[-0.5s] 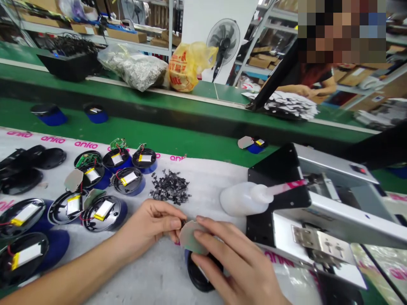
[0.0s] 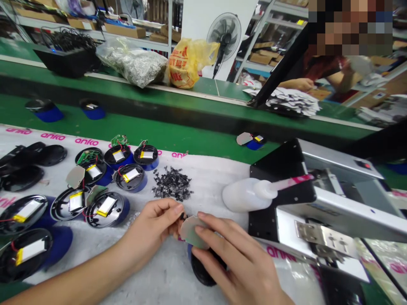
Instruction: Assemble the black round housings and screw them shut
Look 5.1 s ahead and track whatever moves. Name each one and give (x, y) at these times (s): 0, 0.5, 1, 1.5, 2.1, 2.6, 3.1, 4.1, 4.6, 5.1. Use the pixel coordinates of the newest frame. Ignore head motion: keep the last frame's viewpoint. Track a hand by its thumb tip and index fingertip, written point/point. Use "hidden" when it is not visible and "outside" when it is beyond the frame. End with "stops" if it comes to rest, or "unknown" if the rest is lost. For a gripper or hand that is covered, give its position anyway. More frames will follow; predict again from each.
round wired circuit board: (195, 231) (193, 229) (222, 252) (227, 279) (214, 257) (213, 254) (208, 251) hidden hidden (207, 250)
left hand: (188, 206)/(183, 223) (186, 210)/(177, 231) (216, 304)/(218, 235) (213, 276)/(217, 241) (210, 272)/(222, 241) (210, 267)/(219, 237) (211, 256)/(217, 234) unknown
right hand: (203, 248)/(195, 231) (201, 245)/(192, 231) (228, 262)/(211, 230) (229, 304)/(227, 269) (223, 289)/(204, 263) (221, 285)/(204, 261) (221, 280)/(206, 259) outside outside outside

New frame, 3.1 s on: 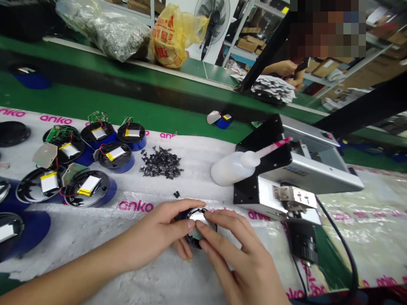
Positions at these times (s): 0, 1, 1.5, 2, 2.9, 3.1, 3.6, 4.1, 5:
black round lid: hidden hidden outside (222, 274) (259, 252) (253, 238) (259, 245) (230, 240) (201, 229)

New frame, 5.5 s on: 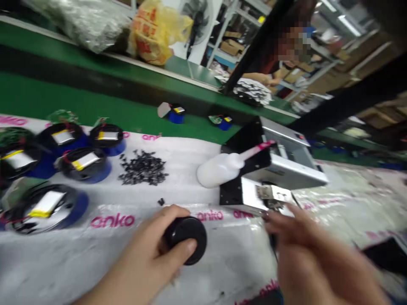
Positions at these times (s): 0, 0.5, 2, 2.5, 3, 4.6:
black electric screwdriver: (332, 234) outside hidden (364, 274) hidden hidden
round black and blue housing: (186, 240) (196, 232) (206, 232) (207, 232) (207, 231) (209, 237)
black round lid: (188, 240) (197, 232) (209, 233) (211, 233) (210, 233) (213, 240)
left hand: (198, 240)/(191, 223) (224, 232)/(200, 215) (223, 236)/(216, 220) (218, 238)/(218, 222) (218, 239)/(218, 216) (225, 277)/(226, 226)
right hand: (294, 240)/(301, 216) outside/(353, 195) unknown

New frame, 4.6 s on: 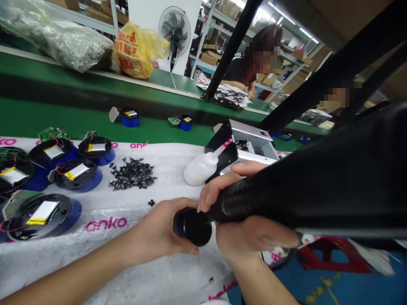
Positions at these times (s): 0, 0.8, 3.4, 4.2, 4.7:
black electric screwdriver: (305, 188) (399, 197) (384, 250) (400, 259) outside
left hand: (206, 256)/(207, 215) (198, 263)/(206, 201) (176, 213)/(187, 208) (185, 217)/(198, 212) (186, 211)/(191, 210)

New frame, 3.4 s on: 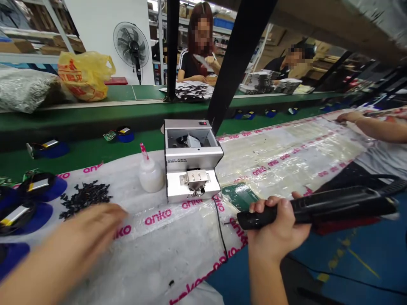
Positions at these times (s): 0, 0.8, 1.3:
black electric screwdriver: (315, 208) (327, 214) (377, 148)
left hand: (123, 228)/(140, 219) (138, 229)/(158, 219) (142, 222)/(156, 218)
right hand: (278, 198)/(297, 194) (300, 201)/(312, 199) (340, 139)/(367, 123)

